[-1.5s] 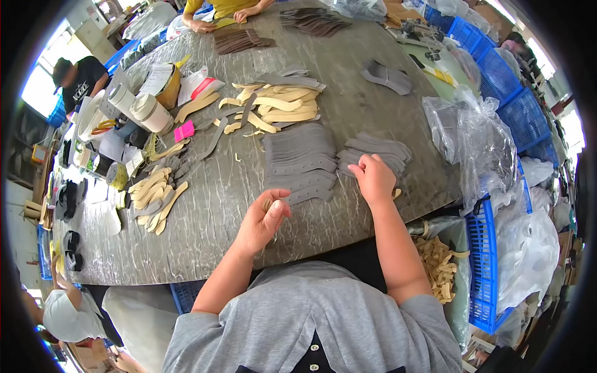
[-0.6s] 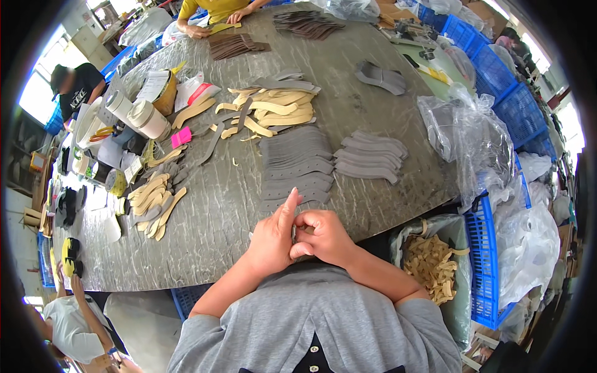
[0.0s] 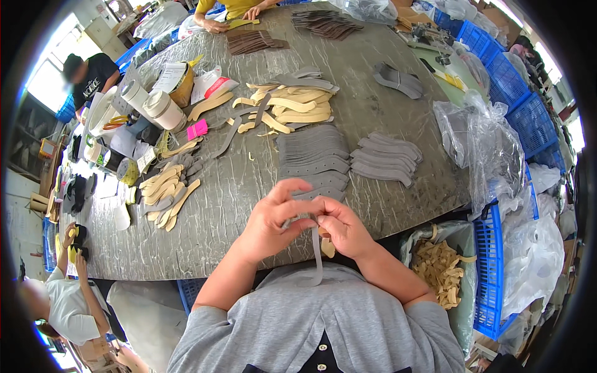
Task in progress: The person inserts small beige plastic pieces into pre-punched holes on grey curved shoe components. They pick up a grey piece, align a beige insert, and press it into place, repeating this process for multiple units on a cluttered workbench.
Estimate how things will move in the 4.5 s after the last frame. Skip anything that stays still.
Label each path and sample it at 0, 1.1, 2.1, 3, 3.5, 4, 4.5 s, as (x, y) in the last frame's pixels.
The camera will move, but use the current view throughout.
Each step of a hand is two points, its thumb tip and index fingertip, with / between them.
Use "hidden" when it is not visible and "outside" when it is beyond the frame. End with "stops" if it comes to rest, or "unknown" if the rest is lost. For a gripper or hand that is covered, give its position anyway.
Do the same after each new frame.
grey perforated shoe piece: (314, 192) (314, 192) (314, 192) (371, 173) (377, 175) stops
thin grey curved strip: (317, 250) (311, 198) (305, 202) hidden hidden hidden hidden
beige backing paper scraps: (326, 244) (354, 228) (363, 213) (337, 217) (317, 220) (325, 219) (332, 243)
left hand: (311, 220)/(317, 205) (280, 202)/(276, 202) (280, 201)/(275, 200) (280, 194)/(290, 185) (322, 243)/(298, 178) (308, 241)/(311, 187) (316, 221)/(323, 209)
right hand: (321, 218)/(319, 221) (340, 189)/(343, 180) (319, 212)/(301, 204) (390, 174)/(393, 168) (309, 219)/(307, 214) (310, 222)/(311, 223) (323, 211)/(318, 210)

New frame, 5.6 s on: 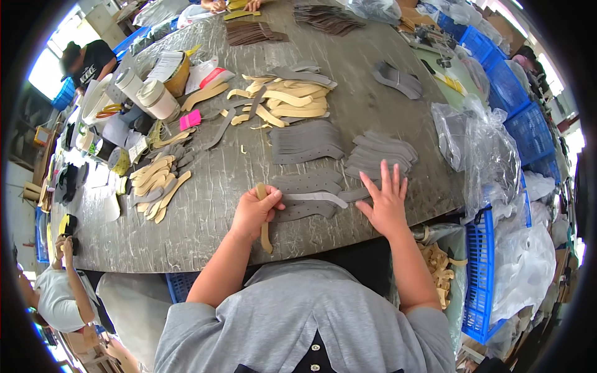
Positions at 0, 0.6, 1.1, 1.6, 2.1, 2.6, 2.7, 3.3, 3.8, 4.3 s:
grey perforated shoe piece: (306, 210) (306, 210) (306, 210) (306, 210) (306, 210) (306, 207) (308, 206) (377, 163) stops
thin grey curved strip: (314, 197) (301, 210) (299, 212) (300, 212) (294, 214) (306, 212) (308, 210) hidden hidden hidden
left hand: (278, 190)/(277, 193) (267, 212)/(265, 213) (267, 213)/(264, 215) (268, 214)/(264, 216) (269, 215)/(264, 215) (270, 213)/(268, 215) (273, 210)/(272, 212) (317, 240)/(297, 179) (323, 252)/(296, 180) (299, 209)/(305, 198)
right hand: (365, 200)/(368, 173) (333, 205)/(340, 205) (330, 207)/(337, 206) (330, 208)/(336, 207) (314, 226)/(299, 213) (331, 214)/(334, 201) (332, 209)/(333, 201) (323, 207)/(323, 202) (304, 224)/(307, 223) (319, 210)/(316, 211)

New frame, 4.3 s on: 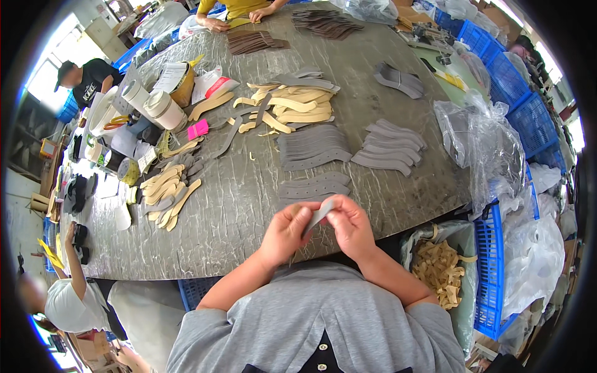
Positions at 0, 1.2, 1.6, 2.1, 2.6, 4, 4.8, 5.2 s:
thin grey curved strip: (319, 215) (312, 213) (311, 213) (305, 215) (303, 212) hidden hidden hidden
thin grey curved strip: hidden hidden hidden hidden hidden hidden (308, 222) (318, 246)
beige backing paper scraps: hidden hidden hidden (375, 223) (363, 222) (325, 225) (327, 244) (329, 237)
left hand: (308, 212)/(314, 202) (280, 217)/(276, 215) (280, 217)/(276, 216) (281, 216)/(276, 214) (281, 213)/(273, 210) (330, 253)/(300, 182) (297, 214)/(316, 199) (311, 222)/(311, 214)
right hand: (328, 213)/(325, 213) (341, 208)/(346, 202) (340, 207)/(345, 199) (333, 220)/(313, 210) (324, 224)/(300, 215) (313, 225)/(314, 221) (314, 221)/(311, 223) (331, 212)/(326, 214)

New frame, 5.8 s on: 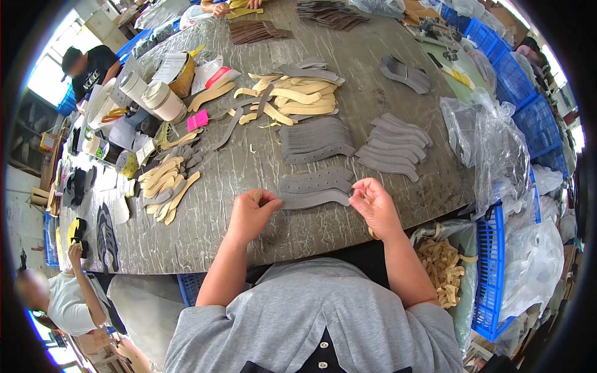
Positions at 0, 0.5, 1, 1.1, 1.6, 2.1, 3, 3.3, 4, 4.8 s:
grey perforated shoe piece: (314, 192) (314, 192) (314, 192) (314, 192) (319, 196) (387, 166) stops
thin grey curved strip: hidden hidden hidden hidden hidden hidden hidden hidden (311, 215) (310, 202)
beige backing paper scraps: (372, 231) (377, 226) (382, 221) (381, 217) (358, 217) (329, 216) (327, 219) (329, 217) (332, 214) (340, 224)
left hand: (278, 203)/(273, 204) (281, 204)/(276, 204) (284, 202)/(277, 201) (283, 201)/(276, 201) (294, 203)/(291, 193) (332, 250)/(308, 170) (333, 250)/(306, 177) (324, 252)/(306, 178) (331, 249)/(310, 179) (308, 214)/(306, 208)
right hand: (351, 196)/(354, 191) (344, 196)/(349, 187) (340, 202)/(331, 192) (338, 205)/(324, 196) (342, 195)/(343, 191) (313, 218)/(314, 212) (314, 218)/(316, 216) (314, 217)/(313, 215) (313, 215)/(312, 216) (350, 194)/(348, 194)

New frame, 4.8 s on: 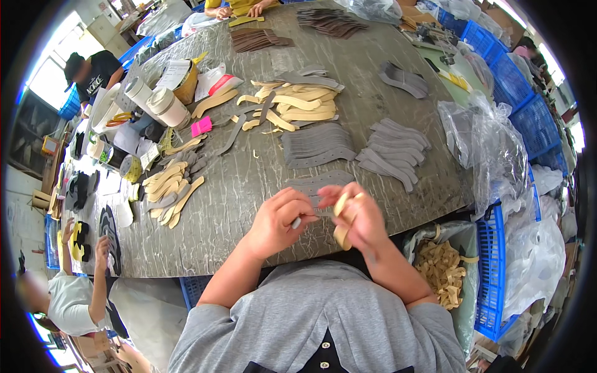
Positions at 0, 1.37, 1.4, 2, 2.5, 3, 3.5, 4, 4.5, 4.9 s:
grey perforated shoe piece: (325, 192) (325, 192) (325, 192) (325, 192) (317, 208) (387, 173) stops
thin grey curved strip: hidden hidden hidden hidden hidden (318, 206) (309, 239) (306, 210) (322, 199) (316, 187)
beige backing paper scraps: (341, 226) (357, 196) (357, 196) (383, 219) (379, 218) (329, 213) (326, 217) (427, 230) hidden hidden
left hand: (311, 216)/(308, 210) (286, 200)/(282, 200) (286, 200)/(282, 200) (288, 200)/(282, 198) (296, 204)/(293, 201) (311, 217)/(312, 179) (322, 232)/(319, 186) (287, 212)/(284, 208) (284, 203)/(282, 201) (283, 191)/(281, 189)
right hand: (351, 196)/(349, 196) (346, 200)/(352, 195) (346, 200)/(352, 196) (342, 210)/(328, 195) (335, 205)/(333, 200) (321, 213)/(321, 208) (319, 216)/(319, 216) (436, 210)/(438, 210) (391, 216)/(399, 214) (344, 180)/(349, 176)

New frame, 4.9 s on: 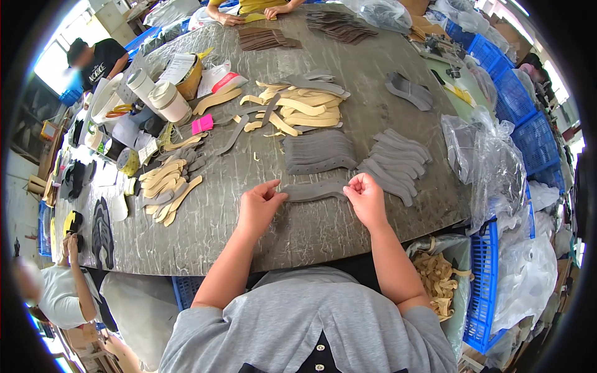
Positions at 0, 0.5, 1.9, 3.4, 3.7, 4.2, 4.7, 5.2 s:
grey perforated shoe piece: (315, 188) (315, 188) (315, 188) (381, 167) (378, 170) (378, 170) (378, 170) hidden
thin grey curved strip: (315, 194) (315, 195) (302, 196) hidden hidden hidden hidden hidden
bundle of beige-backed strips: hidden hidden (300, 104) (300, 104) (300, 104) (298, 104) (300, 106) (293, 58)
left hand: (282, 196)/(280, 194) (285, 196)/(281, 195) (284, 189)/(280, 192) (310, 123)/(312, 107) (311, 127)/(312, 106) (302, 120)/(304, 105) (302, 128)/(300, 117) (290, 78)/(283, 69)
right hand: (343, 188)/(348, 185) (343, 192)/(348, 187) (330, 205)/(305, 195) (384, 174)/(387, 162) (383, 179)/(385, 167) (383, 177)/(384, 165) (383, 179)/(383, 167) (381, 178)/(386, 156)

